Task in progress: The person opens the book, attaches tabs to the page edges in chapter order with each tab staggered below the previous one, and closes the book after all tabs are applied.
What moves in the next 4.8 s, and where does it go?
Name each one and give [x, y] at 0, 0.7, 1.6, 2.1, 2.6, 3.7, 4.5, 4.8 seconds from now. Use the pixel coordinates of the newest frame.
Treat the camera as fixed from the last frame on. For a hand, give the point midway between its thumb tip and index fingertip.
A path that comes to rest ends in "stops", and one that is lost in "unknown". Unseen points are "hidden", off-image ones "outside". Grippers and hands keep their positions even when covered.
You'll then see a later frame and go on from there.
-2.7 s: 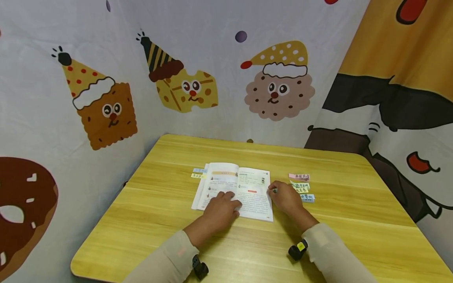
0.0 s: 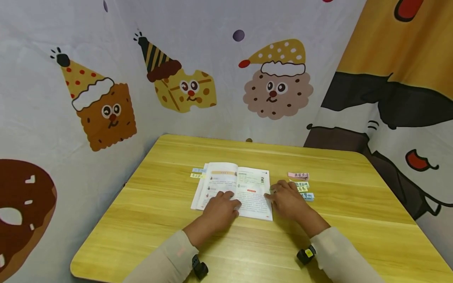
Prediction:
pale green index tab: [273, 193] [279, 193] [275, 177] [249, 167] [225, 157] [195, 183] stops
left hand: [240, 210] [242, 212] [242, 211] [240, 202] [232, 189] [234, 207] [241, 213] [241, 210]
right hand: [269, 199] [281, 216] [266, 211] [261, 208] [260, 210] [262, 216] [268, 214] [268, 205]

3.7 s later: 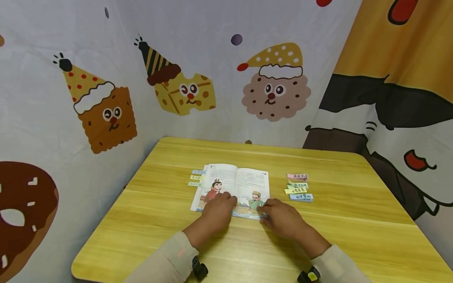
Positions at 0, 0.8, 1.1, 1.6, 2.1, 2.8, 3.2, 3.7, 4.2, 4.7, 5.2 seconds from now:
left hand: [233, 208] [241, 214] [240, 211] [237, 208] [236, 200] [224, 188] [228, 190] [235, 208] [242, 214] [241, 210] [235, 194]
right hand: [261, 217] [267, 214] [267, 205] [266, 215] [265, 217] [265, 217] [265, 217] [265, 217] [266, 215] [266, 207] [264, 216]

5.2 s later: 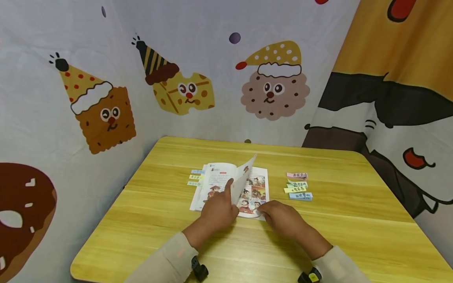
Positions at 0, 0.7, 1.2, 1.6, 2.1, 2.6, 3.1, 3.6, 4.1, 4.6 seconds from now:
left hand: [234, 193] [229, 187] [229, 188] [235, 206] [241, 215] [239, 209] [235, 194] [226, 188] [221, 187] [229, 195]
right hand: [263, 215] [263, 215] [263, 215] [263, 215] [264, 215] [264, 206] [264, 217] stops

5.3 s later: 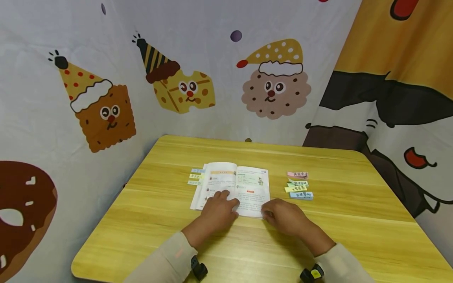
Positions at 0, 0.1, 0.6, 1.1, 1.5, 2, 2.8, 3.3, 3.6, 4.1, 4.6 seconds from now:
right hand: [265, 219] [265, 218] [270, 198] [277, 183] [285, 177] [292, 173] [297, 173] stops

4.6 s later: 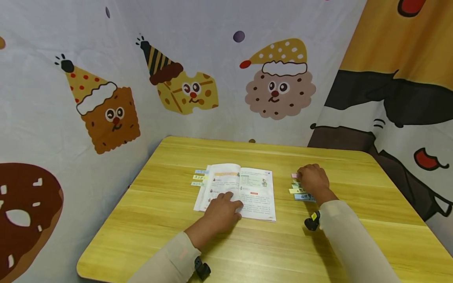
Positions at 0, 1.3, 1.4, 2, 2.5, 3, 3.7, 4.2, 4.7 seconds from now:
pink index tab: [295, 175] [295, 174] [294, 174] [293, 173] [293, 174] [293, 171] [292, 174] [291, 175] [286, 178]
right hand: [300, 176] [300, 176] [299, 175] [295, 175] [300, 171] [297, 170] [294, 174] [292, 176] [288, 178]

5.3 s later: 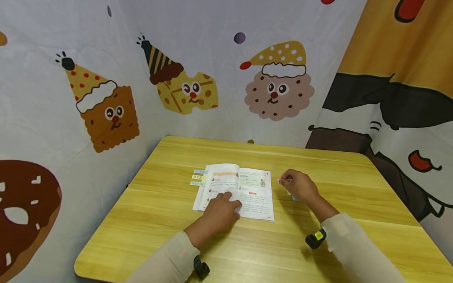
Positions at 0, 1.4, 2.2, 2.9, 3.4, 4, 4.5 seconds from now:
pink index tab: [282, 181] [277, 188] [275, 193] [274, 196] [274, 198] stops
right hand: [283, 181] [278, 190] [277, 194] [276, 197] [275, 200] stops

